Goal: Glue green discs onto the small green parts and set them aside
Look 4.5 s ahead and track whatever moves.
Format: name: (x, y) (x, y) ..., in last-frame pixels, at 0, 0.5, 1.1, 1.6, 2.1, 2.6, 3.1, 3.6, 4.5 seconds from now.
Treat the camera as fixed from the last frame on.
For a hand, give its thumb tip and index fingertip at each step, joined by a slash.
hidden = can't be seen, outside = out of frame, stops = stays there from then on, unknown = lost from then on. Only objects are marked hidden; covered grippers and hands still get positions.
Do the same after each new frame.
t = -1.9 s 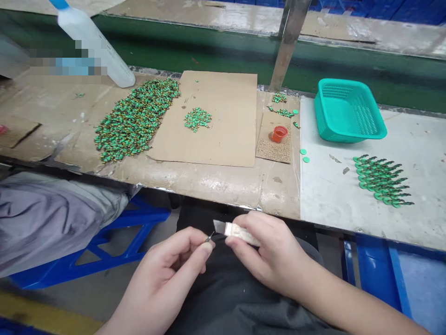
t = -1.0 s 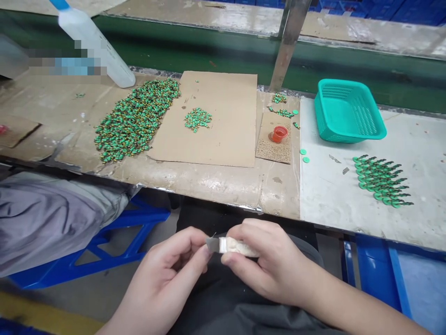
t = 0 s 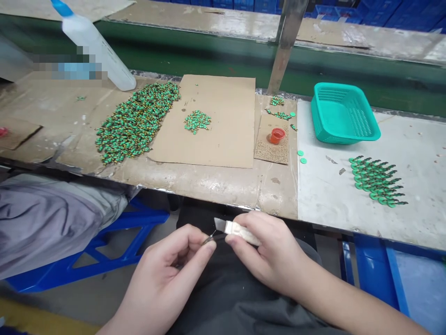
craft knife with white wrapped handle: (239, 231) (264, 210) (306, 216) (255, 180) (234, 176) (221, 94) (229, 91) stops
wooden glue applicator stick: (199, 249) (195, 237) (174, 227) (147, 213) (148, 170) (129, 224) (282, 222) (404, 194) (380, 186)
green disc: (303, 160) (303, 160) (303, 160) (303, 160) (303, 160) (303, 160) (303, 160) (304, 155) (279, 171)
left hand: (214, 241)/(203, 261) (210, 233)/(203, 243) unknown
right hand: (225, 242)/(231, 244) (255, 213)/(253, 219) (329, 229)/(313, 233) (234, 200)/(242, 193) (221, 173)/(225, 172) (214, 80)/(207, 76) (264, 225)/(250, 191) (385, 179)/(369, 171) (352, 177)/(348, 159)

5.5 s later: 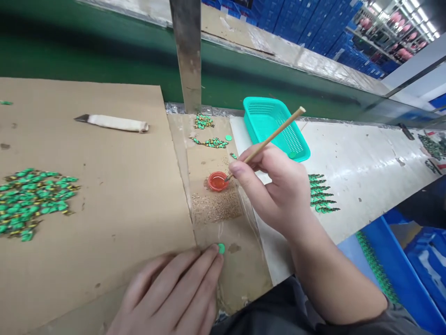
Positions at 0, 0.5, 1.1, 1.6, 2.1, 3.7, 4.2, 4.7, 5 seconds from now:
wooden glue applicator stick: (263, 146) (251, 149) (238, 187) (253, 210) (265, 191) (243, 151) (245, 151) (283, 167) (280, 152)
right hand: (231, 160)/(239, 178) (221, 163)/(232, 180) (209, 189)/(233, 203) (233, 225)/(244, 217) (248, 193)/(251, 204) (215, 164)/(233, 183) (214, 165)/(233, 184) (237, 178)/(245, 195) (240, 170)/(246, 182)

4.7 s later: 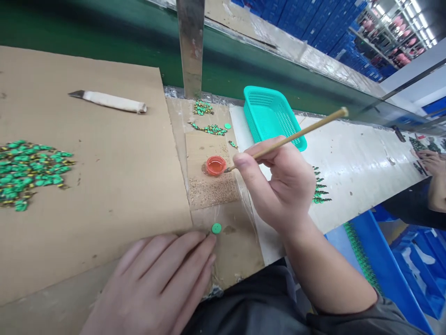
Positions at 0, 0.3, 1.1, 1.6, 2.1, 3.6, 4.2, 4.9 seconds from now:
wooden glue applicator stick: (279, 144) (276, 133) (239, 133) (239, 132) (257, 132) (267, 217) (265, 215) (246, 130)
right hand: (234, 155)/(242, 171) (237, 149)/(243, 162) (216, 146)/(231, 164) (217, 147)/(232, 164) (230, 144)/(242, 167) (228, 227)/(231, 237) (228, 226)/(233, 237) (221, 142)/(233, 160)

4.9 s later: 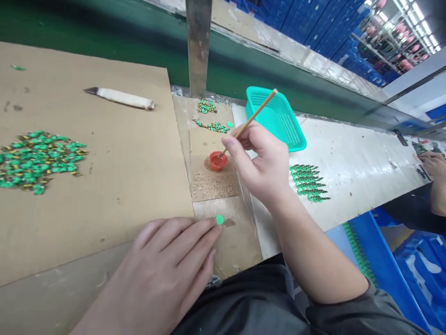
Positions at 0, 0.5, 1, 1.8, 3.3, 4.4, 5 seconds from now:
wooden glue applicator stick: (247, 124) (240, 127) (274, 137) (260, 200) (256, 194) (288, 187) (245, 128)
right hand: (223, 135)/(234, 153) (219, 140)/(229, 157) (236, 155)/(242, 166) (226, 217)/(238, 232) (227, 212)/(241, 227) (252, 191)/(252, 198) (223, 139)/(233, 155)

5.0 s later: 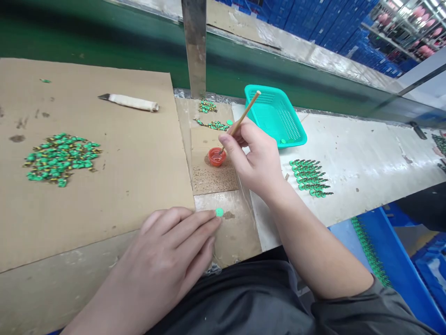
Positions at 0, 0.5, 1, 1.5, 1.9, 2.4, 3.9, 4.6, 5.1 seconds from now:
wooden glue applicator stick: (239, 124) (238, 123) (237, 125) (277, 160) (259, 193) (252, 191) (262, 197) (242, 221) (235, 220)
right hand: (218, 135)/(228, 150) (218, 134)/(230, 150) (220, 134)/(231, 152) (243, 169)/(243, 177) (230, 205)/(238, 217) (227, 203)/(233, 216) (236, 204)/(238, 211) (236, 222)/(221, 223) (234, 224)/(234, 225)

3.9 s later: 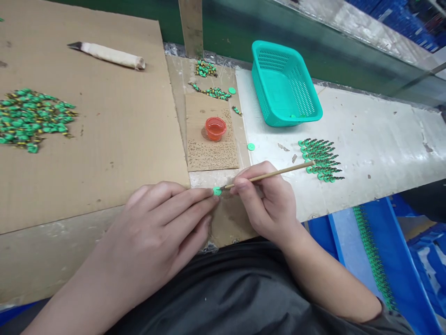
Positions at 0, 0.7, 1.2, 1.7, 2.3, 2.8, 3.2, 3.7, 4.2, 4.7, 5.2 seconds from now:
wooden glue applicator stick: (266, 176) (241, 202) (233, 200) (252, 203) (263, 205) (278, 263) (267, 282) (284, 211) (287, 176) (287, 176) (286, 180)
green disc: (217, 191) (218, 192) (219, 192) (222, 193) stops
small green and gold part: hidden hidden hidden hidden hidden hidden (223, 259) (225, 227) (225, 195) (230, 193) (235, 195)
left hand: (206, 214)/(222, 202) (207, 217)/(222, 206) (208, 220)/(225, 208) outside unknown
right hand: (234, 182)/(236, 190) (234, 202)/(217, 202) (232, 205)/(231, 205) (226, 211)/(236, 211) (241, 205)/(242, 209) (248, 242)/(249, 255) (223, 286)/(224, 274) (270, 215)/(256, 192) (276, 189)/(279, 150) (269, 188)/(269, 192) (268, 191)/(271, 203)

